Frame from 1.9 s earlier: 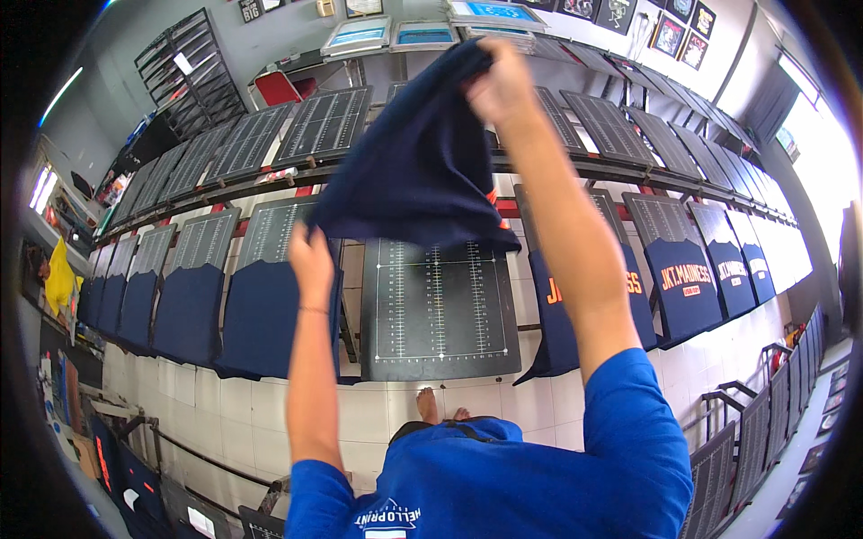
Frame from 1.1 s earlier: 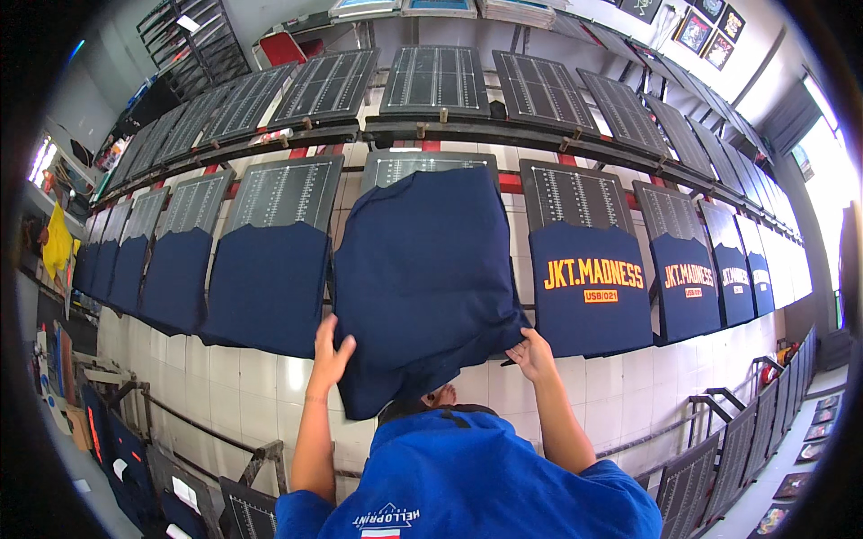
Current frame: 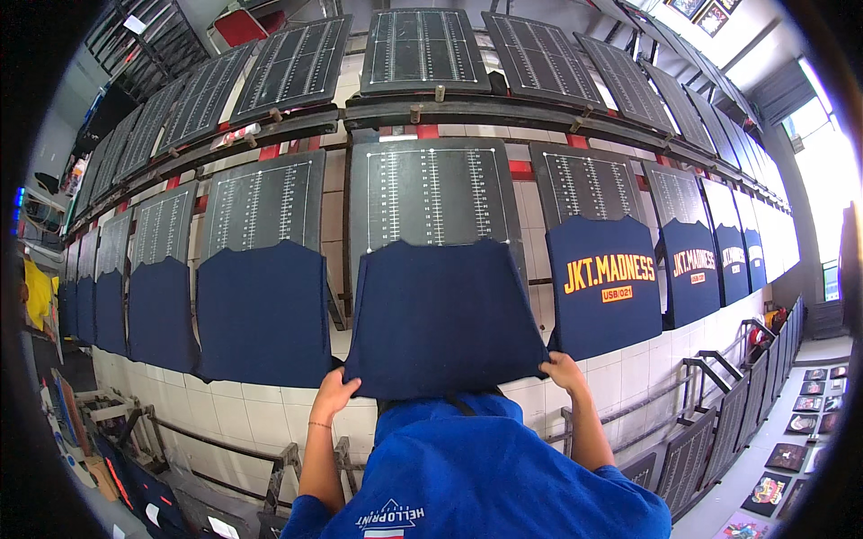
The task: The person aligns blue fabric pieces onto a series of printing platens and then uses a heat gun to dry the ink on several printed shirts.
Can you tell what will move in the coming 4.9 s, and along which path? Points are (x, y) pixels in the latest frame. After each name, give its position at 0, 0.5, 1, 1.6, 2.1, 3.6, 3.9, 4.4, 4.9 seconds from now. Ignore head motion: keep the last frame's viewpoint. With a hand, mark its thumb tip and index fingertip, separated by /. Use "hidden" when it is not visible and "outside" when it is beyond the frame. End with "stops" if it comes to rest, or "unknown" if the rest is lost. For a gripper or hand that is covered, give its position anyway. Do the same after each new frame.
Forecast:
navy fabric piece with orange print: (604, 284) (604, 284) (604, 284) (604, 284) (604, 284) (709, 284) (632, 280) (608, 273) (606, 286)
left hand: (360, 376)/(355, 370) (385, 263)/(374, 264) (380, 237)/(374, 238) (360, 277)/(340, 256) (487, 348)/(483, 325) (670, 375)/(686, 353) (604, 388)/(593, 362) (536, 320)/(528, 324) (546, 341)/(531, 335)
right hand: (536, 363)/(544, 361) (500, 262)/(509, 261) (503, 239)/(510, 237) (493, 254)/(519, 236) (549, 257)/(572, 241) (738, 251)/(731, 242) (668, 301)/(657, 296) (655, 316)/(648, 311) (652, 317)/(647, 315)

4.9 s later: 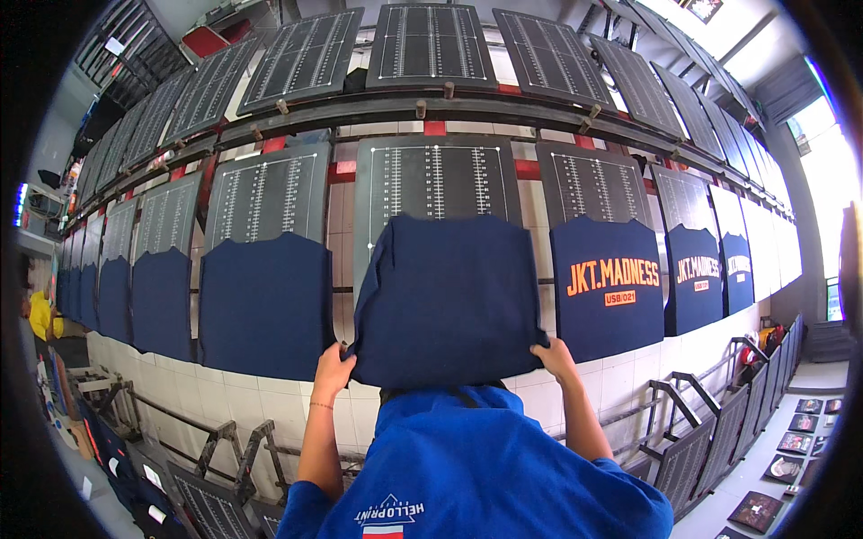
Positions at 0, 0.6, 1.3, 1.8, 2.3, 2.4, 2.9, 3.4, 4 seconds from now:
left hand: (356, 355)/(346, 347) (369, 242)/(359, 242) (384, 236)/(375, 238) (364, 251)/(346, 246) (346, 255)/(340, 260) (345, 259)/(339, 263) (344, 362)/(339, 367) (338, 335)/(334, 338) (335, 253)/(332, 260)
right hand: (533, 346)/(532, 341) (502, 244)/(523, 233) (504, 234)/(509, 230) (488, 268)/(499, 245) (383, 276)/(394, 241) (431, 264)/(446, 232) (541, 359)/(540, 364) (536, 333)/(540, 325) (528, 248)/(533, 253)

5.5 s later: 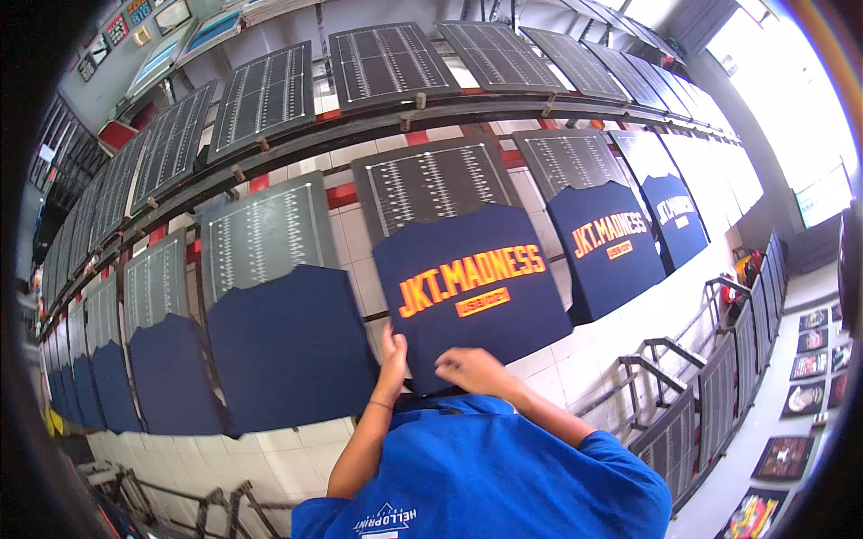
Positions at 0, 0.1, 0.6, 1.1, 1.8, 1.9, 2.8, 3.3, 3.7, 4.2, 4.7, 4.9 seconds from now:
navy fabric piece with orange print: (469, 294) (470, 295) (515, 300) (585, 247) (467, 284) (465, 292) (474, 307) (472, 298) stops
left hand: (390, 338)/(400, 328) (388, 364)/(413, 358) (462, 338)/(444, 336) (435, 429)/(441, 401) (386, 355)/(376, 358) (382, 360)/(374, 363) (409, 288)/(391, 293) (397, 248)/(390, 248) (457, 271)/(451, 253) (424, 280)/(403, 264) (569, 271)/(549, 254) (559, 298)/(544, 292)
right hand: (441, 371)/(443, 364) (451, 398)/(452, 394) (445, 227)/(431, 231) (682, 190)/(663, 179) (565, 321)/(559, 313) (565, 321)/(559, 315) (517, 256)/(528, 247) (505, 221)/(509, 219) (495, 235)/(503, 221) (432, 270)/(435, 238) (613, 226)/(622, 212) (621, 260)/(615, 259)

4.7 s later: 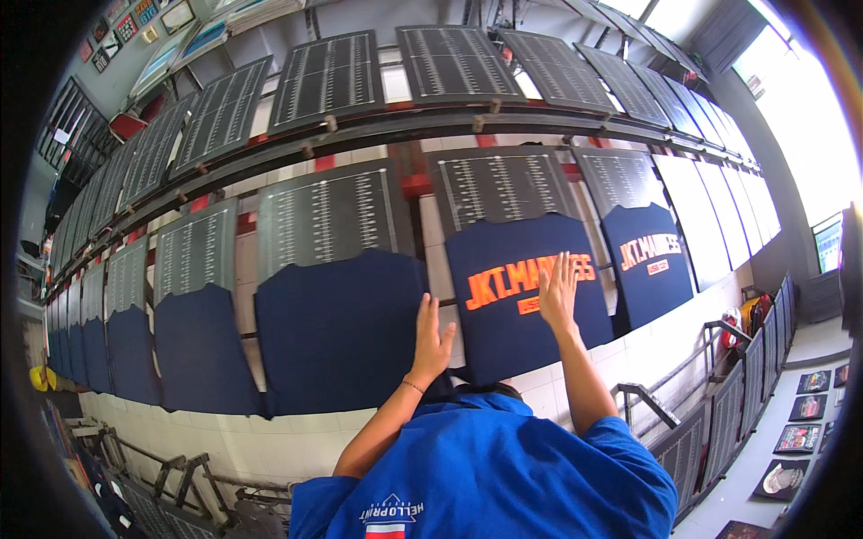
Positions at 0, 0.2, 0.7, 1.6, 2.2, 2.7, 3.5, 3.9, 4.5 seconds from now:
navy fabric piece with orange print: (526, 294) (526, 294) (556, 295) (540, 287) (524, 279) (526, 296) (531, 298) (526, 299) (522, 300)
left hand: (449, 325)/(432, 300) (448, 349)/(441, 337) (526, 341)/(498, 325) (487, 413)/(471, 385) (444, 366)/(441, 372) (469, 366)/(455, 361) (474, 242)/(464, 242) (474, 240)/(465, 237) (485, 299)/(462, 278)
right hand: (537, 272)/(558, 254) (542, 316)/(537, 312) (521, 272)/(510, 259) (610, 302)/(604, 297) (603, 330)/(599, 328) (596, 322)/(593, 321) (567, 232)/(567, 231) (563, 229)/(566, 225) (528, 249)/(543, 228)

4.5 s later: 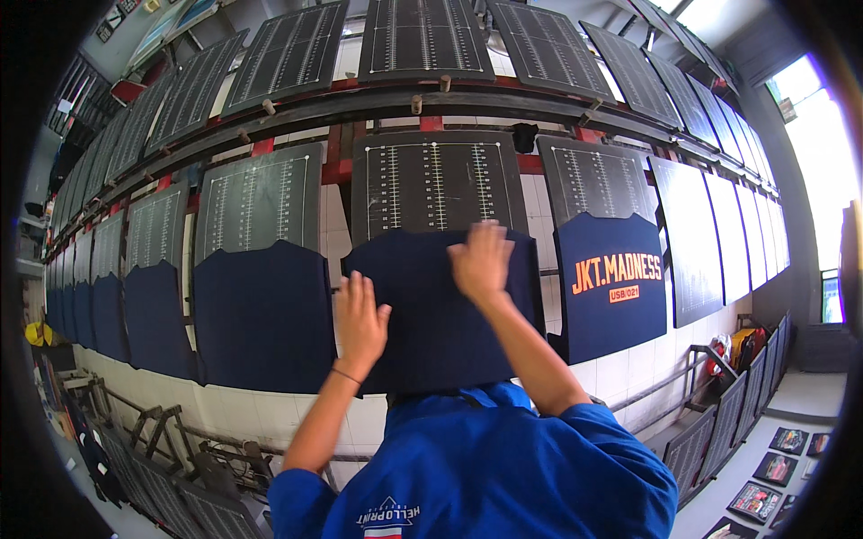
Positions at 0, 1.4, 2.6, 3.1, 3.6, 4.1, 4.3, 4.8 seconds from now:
navy fabric piece with orange print: (612, 284) (645, 295) (602, 279) (604, 284) (615, 292) (616, 289) (615, 287) (627, 284)
left hand: (386, 306)/(366, 279) (611, 316)/(596, 306) (546, 335)/(538, 333) (562, 339)/(548, 331) (581, 249)/(563, 246) (579, 228)/(570, 228) (575, 227)/(566, 226) (576, 268)/(563, 253)
right hand: (458, 252)/(482, 229) (669, 243)/(659, 221) (661, 330)/(658, 328) (661, 321)/(661, 317) (643, 256)/(653, 244) (644, 232)/(645, 232) (640, 231)/(642, 231) (653, 261)/(662, 249)

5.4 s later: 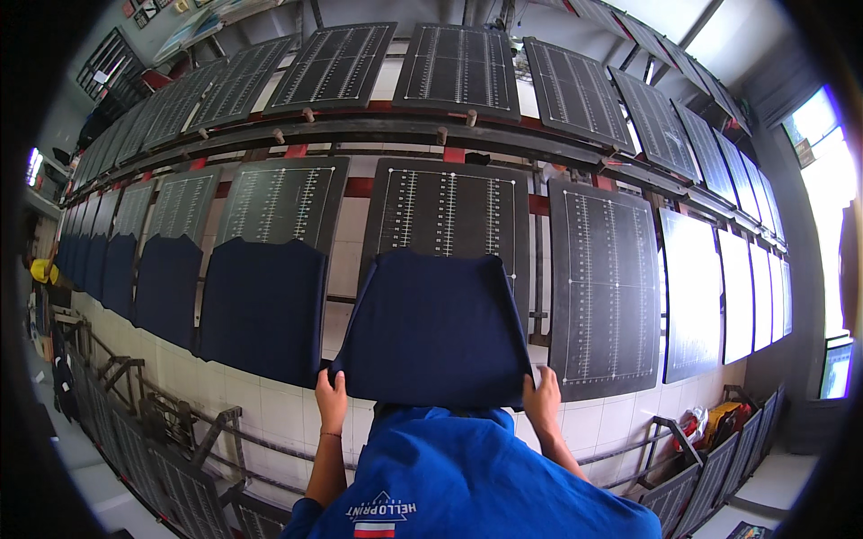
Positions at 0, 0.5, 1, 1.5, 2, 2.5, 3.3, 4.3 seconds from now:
navy fabric piece with orange print: (434, 331) (414, 327) (414, 327) (414, 327) hidden hidden hidden hidden
left hand: (341, 373)/(330, 369) (348, 447)/(342, 441) (343, 464)/(346, 464) (254, 385)/(256, 384) (208, 421)/(218, 423) (129, 382)/(133, 380) (89, 330)/(93, 330) (70, 304)/(73, 305)
right hand: (524, 376)/(535, 368) (485, 284)/(516, 265) (451, 282)/(470, 255) (240, 307)/(246, 288) (177, 375)/(182, 362) (105, 375)/(108, 372) (79, 320)/(82, 315) (69, 295)/(72, 292)

